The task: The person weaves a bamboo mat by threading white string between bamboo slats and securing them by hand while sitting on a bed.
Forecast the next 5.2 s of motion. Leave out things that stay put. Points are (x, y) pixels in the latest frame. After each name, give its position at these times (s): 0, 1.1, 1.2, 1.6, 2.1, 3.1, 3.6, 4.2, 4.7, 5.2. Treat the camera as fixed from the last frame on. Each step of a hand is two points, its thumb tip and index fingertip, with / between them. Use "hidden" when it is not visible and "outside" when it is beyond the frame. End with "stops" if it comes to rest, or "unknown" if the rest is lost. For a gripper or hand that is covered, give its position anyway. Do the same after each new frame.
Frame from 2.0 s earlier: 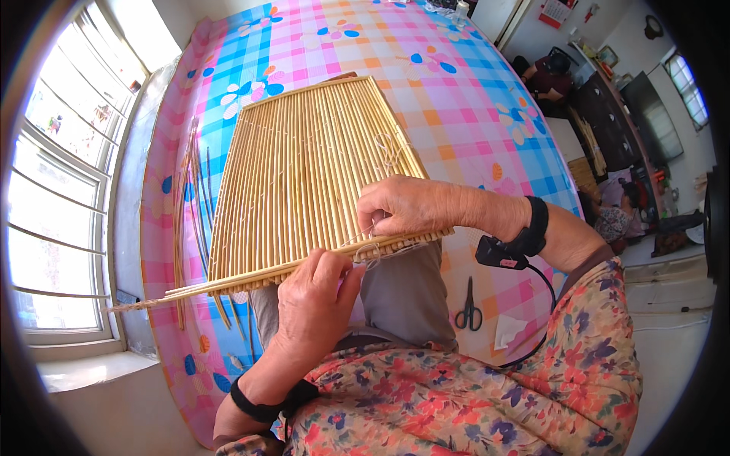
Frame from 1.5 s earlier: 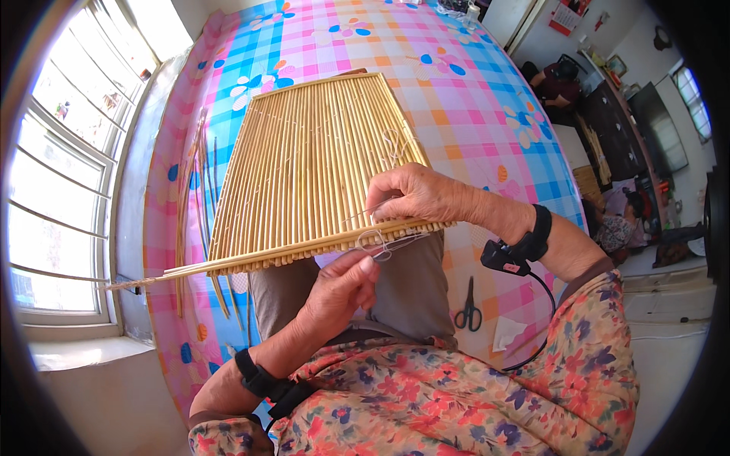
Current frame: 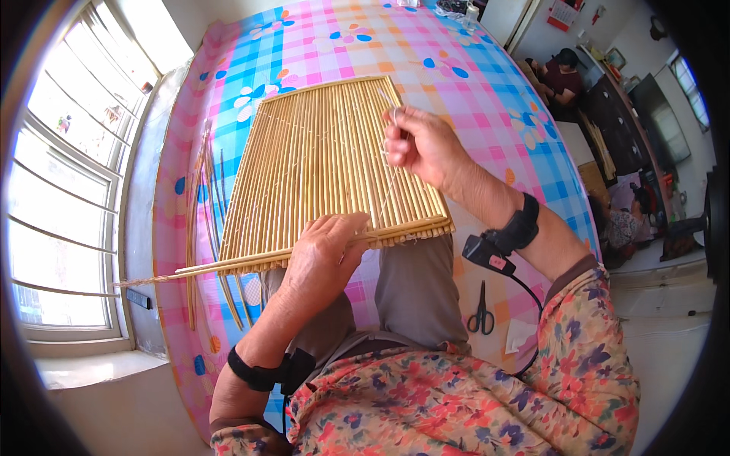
bamboo slat mat: (325, 162) (325, 155) (322, 156) (332, 154) (333, 159) (318, 159) (309, 159) (321, 165) (334, 166) (323, 167)
white string with needle: (389, 182) (415, 170) (415, 169) (410, 183) (404, 197) (387, 208) (373, 199) (390, 207) (394, 213) (351, 257)
left hand: (359, 245)/(360, 224) (364, 237)/(361, 228) (367, 234)/(363, 225) (354, 255)/(353, 241) (338, 255)/(342, 251) (315, 259)/(312, 252) (300, 255)/(294, 255) (333, 268)/(329, 266) (325, 292)/(329, 279) (320, 271)/(328, 257)
right hand: (393, 112)/(385, 119) (430, 156)/(426, 157) (432, 153)/(424, 156) (437, 171)/(427, 169) (441, 193)/(431, 195) (417, 206)/(409, 212) (386, 206)/(402, 177) (417, 211)/(433, 179) (433, 210)/(444, 176) (367, 255)/(361, 248)

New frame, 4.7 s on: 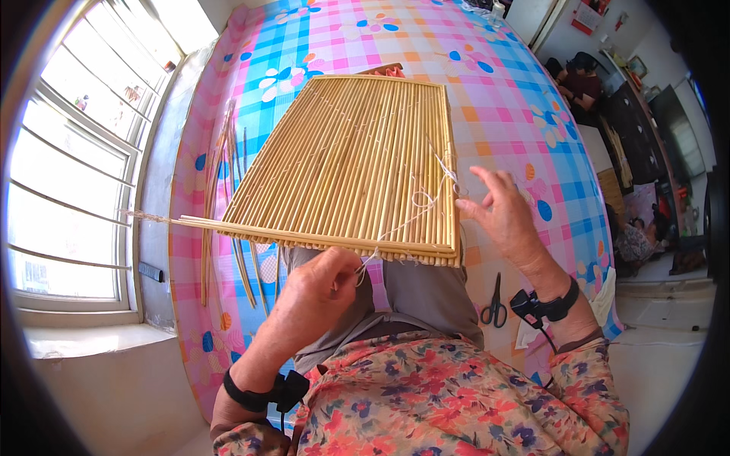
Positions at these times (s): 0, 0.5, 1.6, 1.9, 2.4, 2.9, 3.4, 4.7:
bamboo slat mat: (363, 154) (354, 153) (356, 154) (358, 153) (358, 152) (363, 152) (360, 155) (345, 139)
white string with needle: (422, 203) (377, 244) (390, 202) (384, 203) (393, 214) (387, 216) (397, 179) (384, 216)
left hand: (348, 278)/(353, 265) (345, 257)/(355, 242) (364, 264)/(365, 239) (367, 258)/(373, 240) (369, 263)/(371, 248) (368, 271)/(369, 262) (371, 263)/(373, 255) (364, 269)/(374, 255)
right hand: (459, 203)/(470, 171) (392, 243)/(386, 236) (380, 181)/(380, 192) (373, 178)/(370, 187) (376, 196)/(376, 202) (373, 196)/(373, 203) (379, 141)/(375, 147) (347, 153)/(349, 159)

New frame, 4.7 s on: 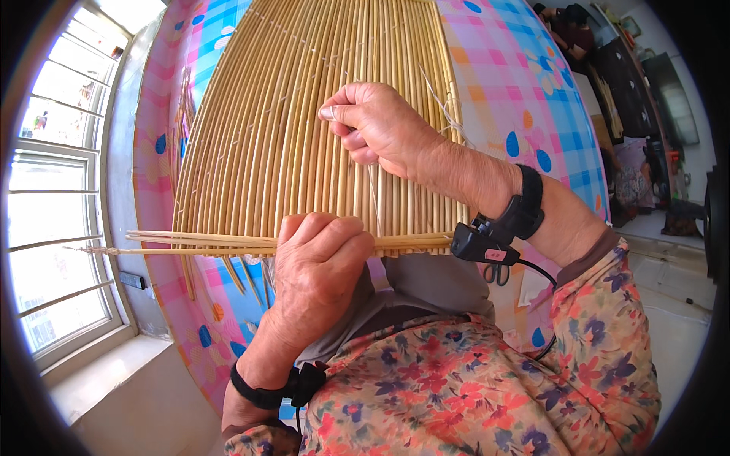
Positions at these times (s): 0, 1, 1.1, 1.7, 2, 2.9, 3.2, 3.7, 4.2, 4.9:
bamboo slat mat: (314, 97) (376, 105) (376, 105) (376, 105) (378, 106) (353, 99) stops
white string with needle: (374, 188) (455, 166) (461, 154) (431, 173) (421, 170) (400, 165) (390, 161) (381, 158) (388, 172) (495, 260)
left hand: (358, 260)/(369, 243) (415, 204)/(413, 196) (374, 172)/(381, 174) (391, 265)/(411, 238) (398, 251)/(412, 232) (407, 236)/(422, 245) (407, 239)/(416, 249) (403, 297)/(394, 310) (343, 193)/(348, 170) (442, 271)/(444, 257)
right hand: (319, 113)/(322, 121) (480, 178)/(469, 163) (549, 154)/(542, 144) (522, 169)/(517, 167) unknown

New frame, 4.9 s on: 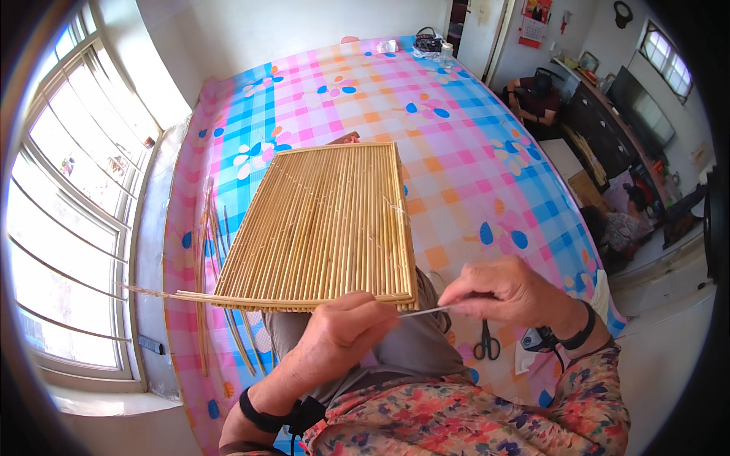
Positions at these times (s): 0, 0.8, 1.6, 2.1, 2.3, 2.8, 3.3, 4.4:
bamboo slat mat: (331, 214) (331, 214) (331, 214) (331, 214) (331, 214) (331, 214) (331, 214) (336, 254)
white string with needle: (422, 311) (510, 223) (451, 275) (351, 209) (355, 196) (365, 150) (366, 143) (321, 290)
left hand: (387, 324)/(387, 314) (279, 226)/(282, 214) (363, 304)/(362, 299) (166, 224)/(171, 224) (139, 216)/(145, 212) (149, 213)/(153, 208) (226, 207)/(227, 204) (315, 339)/(315, 325)
right hand: (457, 311)/(446, 304) (595, 203)/(594, 206) (506, 269)/(505, 265) (549, 205)/(548, 207) (545, 200)/(545, 203) (583, 149)/(579, 150) (584, 106)/(580, 100) (393, 320)/(370, 313)

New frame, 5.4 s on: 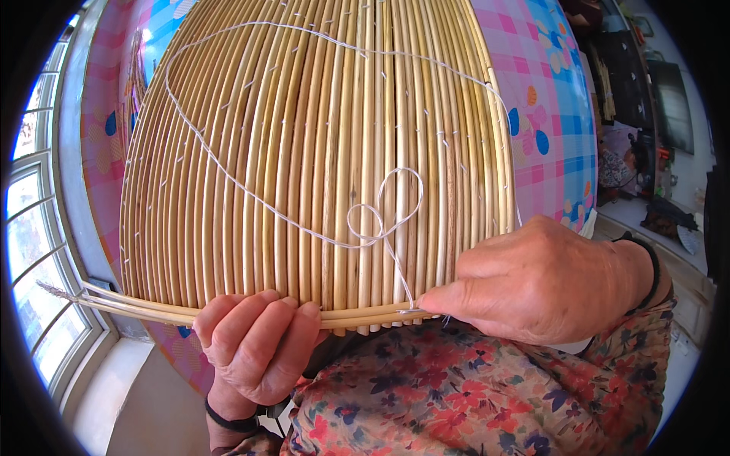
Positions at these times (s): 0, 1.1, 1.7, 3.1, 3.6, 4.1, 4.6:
bamboo slat mat: (328, 131) (318, 133) (301, 119) (305, 122) (306, 120) stops
white string with needle: (319, 237) (314, 229) (311, 227) (329, 211) (335, 207) (334, 210) (334, 203)
left hand: (314, 322)/(314, 306) (316, 313)/(326, 299) (335, 295)/(338, 280) (360, 282)/(369, 270) (365, 281)/(376, 268) stops
right hand: (465, 319)/(427, 304) (460, 320)/(442, 304) (497, 303)/(493, 299) (503, 288)/(488, 287) (501, 289)/(492, 286) (491, 288)/(491, 287) (483, 284)/(478, 280)

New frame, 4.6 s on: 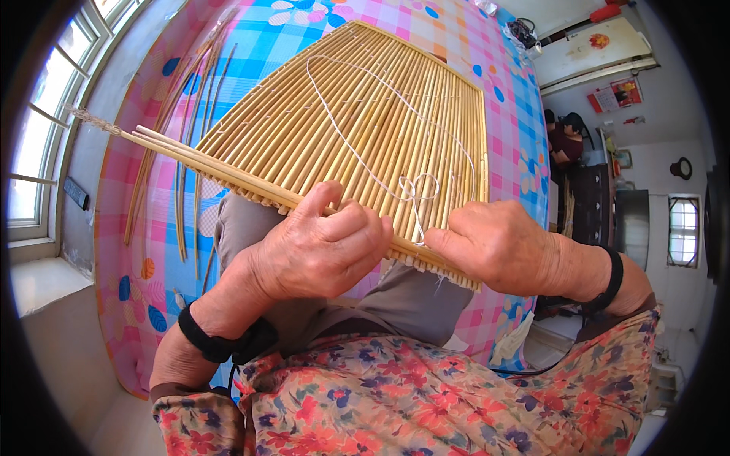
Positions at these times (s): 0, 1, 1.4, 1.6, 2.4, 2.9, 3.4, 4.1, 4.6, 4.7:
bamboo slat mat: (367, 128) (373, 121) (374, 123) (374, 122) (375, 123) (372, 123) (371, 123) (464, 163) (507, 114) (510, 112)
white string with needle: (371, 173) (380, 165) (379, 169) (379, 169) (378, 170) (378, 171) (378, 167) (412, 157) hidden hidden
left hand: (363, 247)/(385, 225) (341, 216)/(354, 190) (336, 217)/(351, 195) (339, 220)/(349, 194) (337, 222)/(349, 194) (335, 223)/(350, 196) (338, 218)/(354, 190) (391, 209)/(428, 168) (461, 125)/(499, 74) (475, 122)/(499, 76)
right hand: (454, 255)/(453, 245) (461, 238)/(450, 227) (459, 243)/(461, 238) (458, 243)/(460, 237) (449, 242)/(443, 232) (441, 246)/(435, 236) (418, 237)/(384, 198) (462, 278)/(465, 270) (525, 144)/(493, 144) (515, 134)/(483, 135)

